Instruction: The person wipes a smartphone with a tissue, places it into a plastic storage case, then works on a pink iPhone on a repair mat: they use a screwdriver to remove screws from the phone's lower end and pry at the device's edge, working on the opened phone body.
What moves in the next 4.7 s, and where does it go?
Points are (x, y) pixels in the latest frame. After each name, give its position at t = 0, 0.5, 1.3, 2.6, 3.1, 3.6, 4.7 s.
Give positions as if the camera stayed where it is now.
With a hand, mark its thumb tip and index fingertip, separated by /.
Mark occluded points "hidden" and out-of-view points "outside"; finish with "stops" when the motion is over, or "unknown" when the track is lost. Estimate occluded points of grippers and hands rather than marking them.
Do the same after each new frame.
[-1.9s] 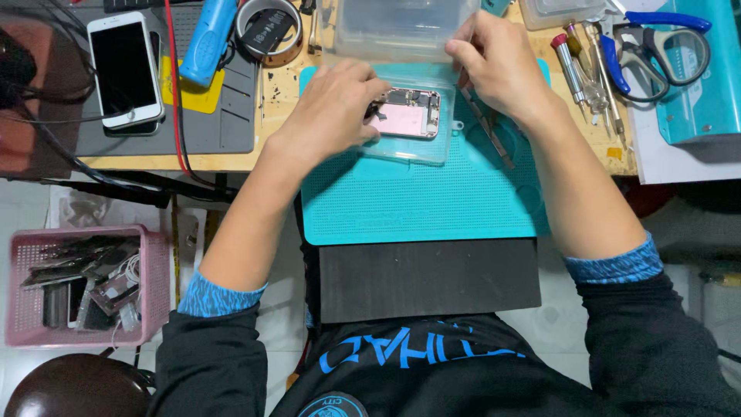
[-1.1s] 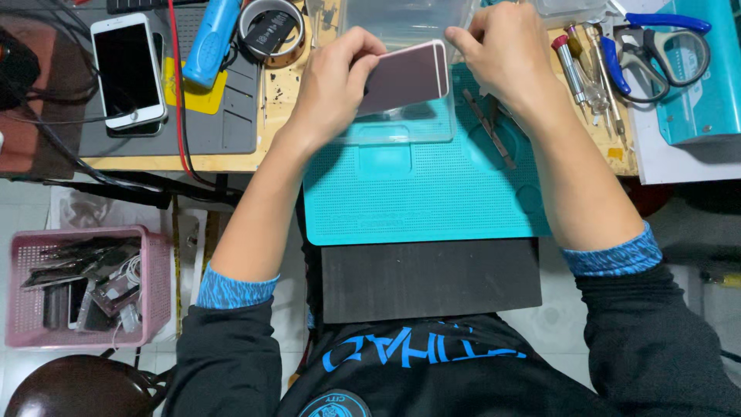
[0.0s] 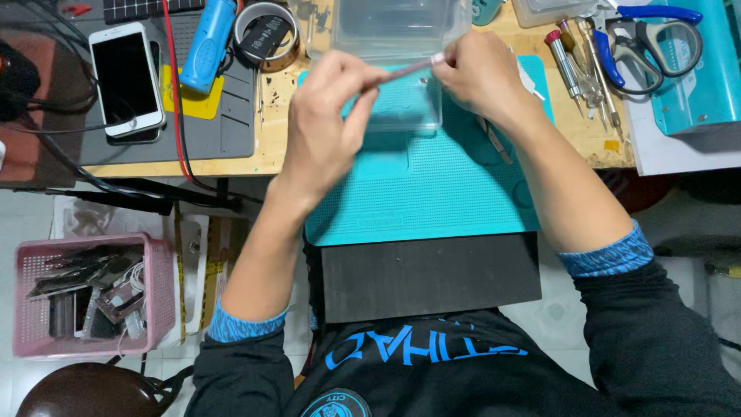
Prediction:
opened pink iPhone body: (396, 73) (411, 155) (424, 155) (410, 159) (410, 159) (410, 159) (423, 160)
clear plastic hinged case: (388, 90) (371, 85) (369, 92) (375, 93) (346, 81) (356, 83) (351, 88)
brass screwdriver with blue cap: (487, 105) (487, 105) (487, 105) (487, 105) (487, 105) (487, 105) (498, 91)
left hand: (369, 93)/(376, 78) (406, 189)/(414, 166) (427, 190)/(427, 134) (365, 126)/(292, 42) (340, 139)/(237, 68) (351, 134)/(298, 75) (446, 189)/(445, 132)
right hand: (430, 63)/(443, 66) (439, 77)/(457, 88) (529, 96)/(532, 89) (443, 101)/(443, 69) unknown

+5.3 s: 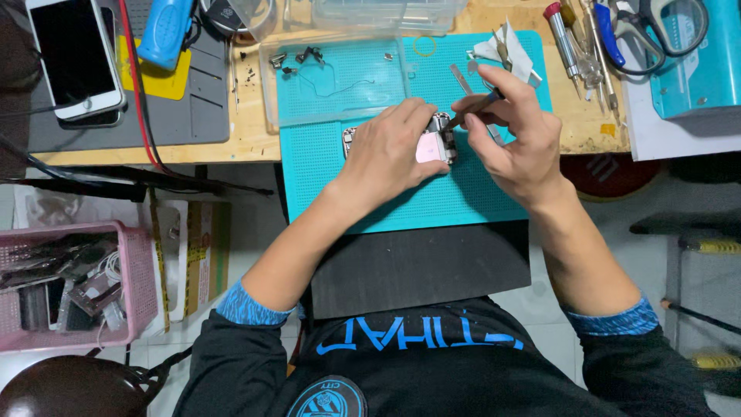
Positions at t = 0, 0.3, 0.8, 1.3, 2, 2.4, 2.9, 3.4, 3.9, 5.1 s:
brass screwdriver with blue cap: (475, 108) (474, 106) (535, 79) (482, 107) stops
brown screwdriver with silver cap: (504, 52) (504, 52) (504, 52) (504, 52) (506, 62) (528, 51) (483, 56) (472, 115) (463, 115) (458, 117)
left hand: (444, 172)/(435, 115) (443, 171)/(435, 115) (440, 177)/(434, 119) (450, 162)/(444, 111) (424, 177)/(427, 126) (423, 170)/(422, 114) (428, 172)/(420, 121) (430, 173)/(432, 120) (429, 175)/(433, 128) (431, 175)/(432, 137)
right hand: (470, 117)/(486, 67) (466, 116)/(479, 67) (527, 76)/(561, 15) (511, 70)/(532, 60) (505, 82)/(517, 83) (522, 45)/(526, 38) (463, 62)/(466, 59) (459, 118)/(475, 67) (450, 125)/(459, 77) (446, 129)/(446, 86)

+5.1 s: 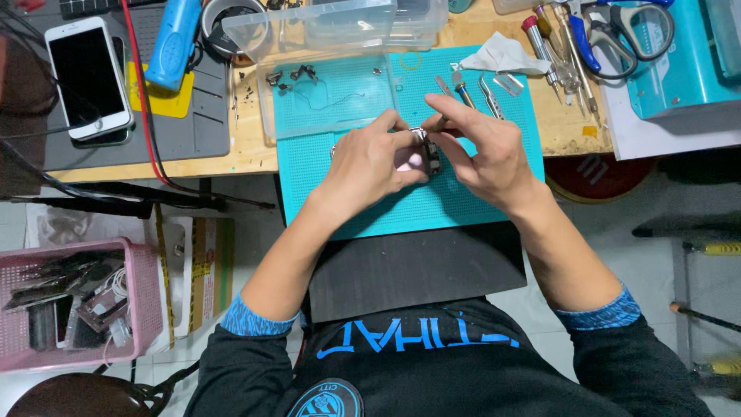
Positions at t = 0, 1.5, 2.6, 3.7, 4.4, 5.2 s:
opened pink iPhone body: (406, 156) (406, 157) (410, 155) (411, 159) (408, 161) (388, 160)
left hand: (424, 181)/(424, 144) (426, 174)/(419, 124) (421, 178)/(420, 157) (415, 144)/(408, 134) (416, 155)/(407, 128) (346, 127)/(353, 118)
right hand: (436, 136)/(433, 95) (428, 134)/(439, 94) (426, 125)/(429, 75) (428, 134)/(435, 76) (427, 134)/(422, 77) (425, 130)/(429, 75)

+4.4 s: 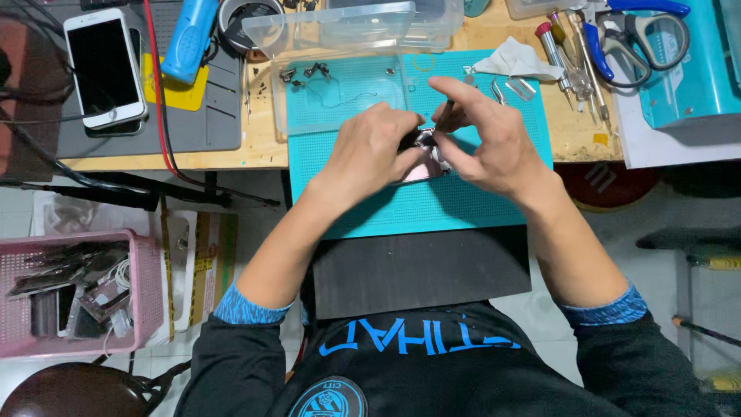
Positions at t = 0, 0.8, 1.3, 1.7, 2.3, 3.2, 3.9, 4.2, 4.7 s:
opened pink iPhone body: (417, 162) (396, 161) (396, 161) (406, 159) (406, 149) (398, 121) (400, 137) stops
clear plastic hinged case: (340, 79) (346, 79) (385, 8) (382, 13) stops
brown screwdriver with silver cap: (445, 114) (447, 113) (449, 112) (451, 116) (444, 106) (430, 73) (428, 93) (429, 90) (444, 74)
left hand: (424, 157)/(417, 130) (356, 127)/(364, 117) (384, 38)/(398, 33) (415, 176)/(405, 111) (406, 175)/(411, 101) (415, 144)/(408, 77) (416, 161)/(416, 92) (415, 162)/(412, 90) (414, 160)/(413, 86)
right hand: (437, 136)/(434, 79) (435, 132)/(441, 77) (434, 137)/(443, 81) (436, 134)/(447, 83) (436, 123)/(439, 74) (419, 94)/(428, 32) (421, 114)/(421, 57) (419, 114)/(421, 56) (430, 100)/(447, 28)

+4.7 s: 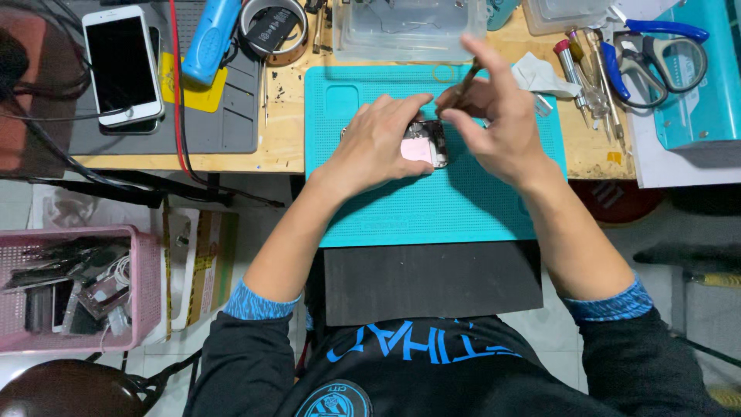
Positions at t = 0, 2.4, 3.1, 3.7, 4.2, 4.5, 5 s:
opened pink iPhone body: (415, 146) (395, 140) (395, 140) (413, 136) stops
brown screwdriver with silver cap: (462, 87) (463, 8) (524, 30) (492, 69) (490, 109) (476, 117) (472, 119)
left hand: (425, 170)/(428, 96) (391, 29)/outside (385, 83)/(386, 56) (429, 140)/(417, 93) (426, 165)/(423, 105) stops
right hand: (446, 111)/(468, 42) outside (503, 39)/(515, 26) (479, 79)/(496, 54) (476, 119)/(504, 76) (465, 125)/(486, 83) (463, 126)/(479, 87)

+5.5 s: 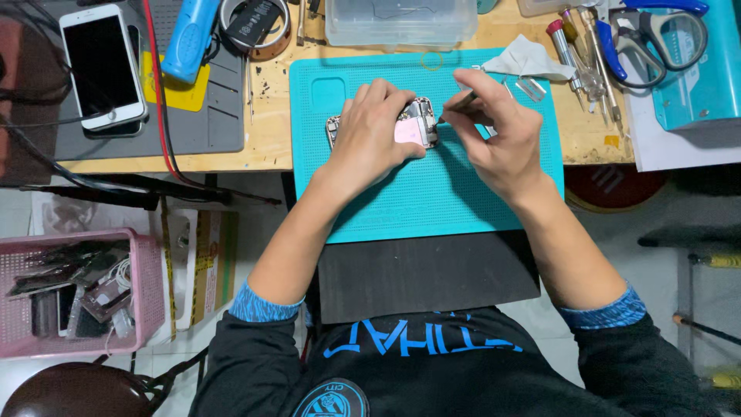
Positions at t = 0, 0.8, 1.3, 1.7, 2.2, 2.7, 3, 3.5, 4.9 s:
brown screwdriver with silver cap: (460, 105) (454, 92) (449, 89) (443, 96) (443, 98) (449, 93) (450, 92) (445, 93) (451, 90)
right hand: (449, 112)/(460, 72) (439, 103)/(443, 62) (438, 106)/(435, 55) (435, 112)/(433, 58) (436, 109)/(437, 57) (436, 108)/(442, 53) (438, 109)/(440, 57) (436, 110)/(440, 55) (438, 115)/(450, 47)

